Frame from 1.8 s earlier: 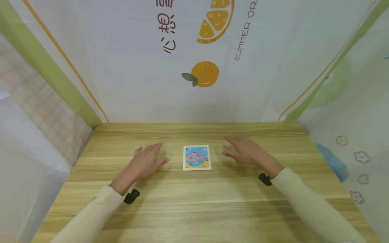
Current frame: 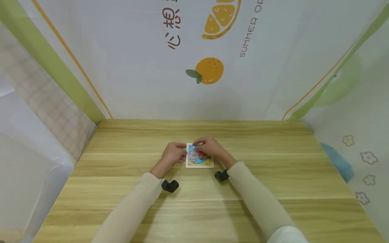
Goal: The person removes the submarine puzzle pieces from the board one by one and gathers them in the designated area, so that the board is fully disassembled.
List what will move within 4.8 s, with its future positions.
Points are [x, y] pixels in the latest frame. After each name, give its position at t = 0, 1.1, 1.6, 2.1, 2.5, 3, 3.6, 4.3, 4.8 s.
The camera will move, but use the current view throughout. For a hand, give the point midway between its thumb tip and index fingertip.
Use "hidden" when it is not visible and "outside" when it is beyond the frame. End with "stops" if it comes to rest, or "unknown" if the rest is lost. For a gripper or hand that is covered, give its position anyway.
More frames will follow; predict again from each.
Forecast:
blue corner puzzle piece with purple marking: [191, 148] [192, 147] [192, 147] [193, 148] [209, 141] [222, 139] stops
right hand: [190, 148] [190, 148] [190, 149] [193, 148] [206, 140] [219, 137] [219, 138] [212, 136] [199, 145]

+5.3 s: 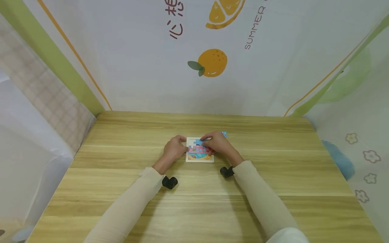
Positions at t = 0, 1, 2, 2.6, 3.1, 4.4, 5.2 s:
blue edge puzzle piece with periscope: [199, 142] [200, 141] [213, 135] [233, 133] [234, 134] hidden [235, 135]
right hand: [198, 143] [198, 142] [213, 135] [235, 135] [233, 134] [216, 134] [204, 144]

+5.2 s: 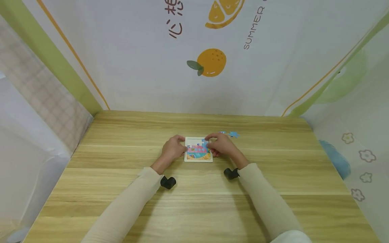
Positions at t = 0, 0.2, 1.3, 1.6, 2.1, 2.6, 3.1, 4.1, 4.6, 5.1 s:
light blue corner puzzle piece: [205, 142] [205, 142] [207, 141] [208, 141] [220, 134] [237, 133] [245, 135] stops
right hand: [202, 144] [202, 144] [205, 142] [207, 141] [220, 134] [235, 130] [243, 131] [243, 133] [238, 129] [213, 134]

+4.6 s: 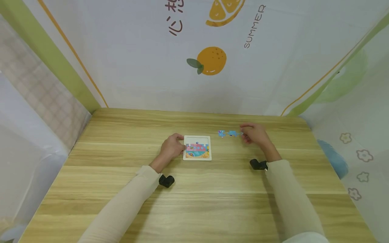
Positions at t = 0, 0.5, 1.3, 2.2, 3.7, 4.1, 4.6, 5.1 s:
puzzle piece with pink submarine tail: [189, 147] [189, 147] [189, 147] [192, 142] [222, 143] stops
right hand: [238, 128] [212, 132] [189, 145] [193, 145] [222, 143] [222, 142] [223, 141] [214, 138]

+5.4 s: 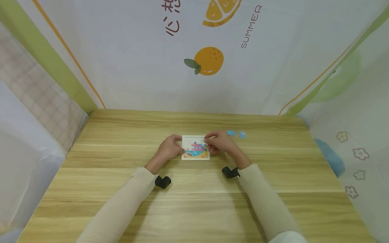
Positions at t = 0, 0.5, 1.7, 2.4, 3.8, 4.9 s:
pink submarine center puzzle piece: [196, 146] [195, 146] [205, 143] [231, 142] stops
right hand: [202, 141] [194, 146] [203, 144] [229, 142] [228, 141] [201, 148]

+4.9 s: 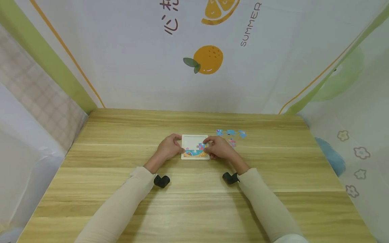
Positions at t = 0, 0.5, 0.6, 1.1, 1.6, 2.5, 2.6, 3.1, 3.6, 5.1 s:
blue puzzle piece with pink submarine nose: [201, 146] [202, 145] [203, 145] [203, 146] [203, 148] [225, 138] [228, 138] [243, 142] [243, 143] hidden
right hand: [201, 148] [201, 146] [202, 146] [201, 150] [201, 152] [221, 140] [224, 139] [241, 140] [242, 143] [221, 138]

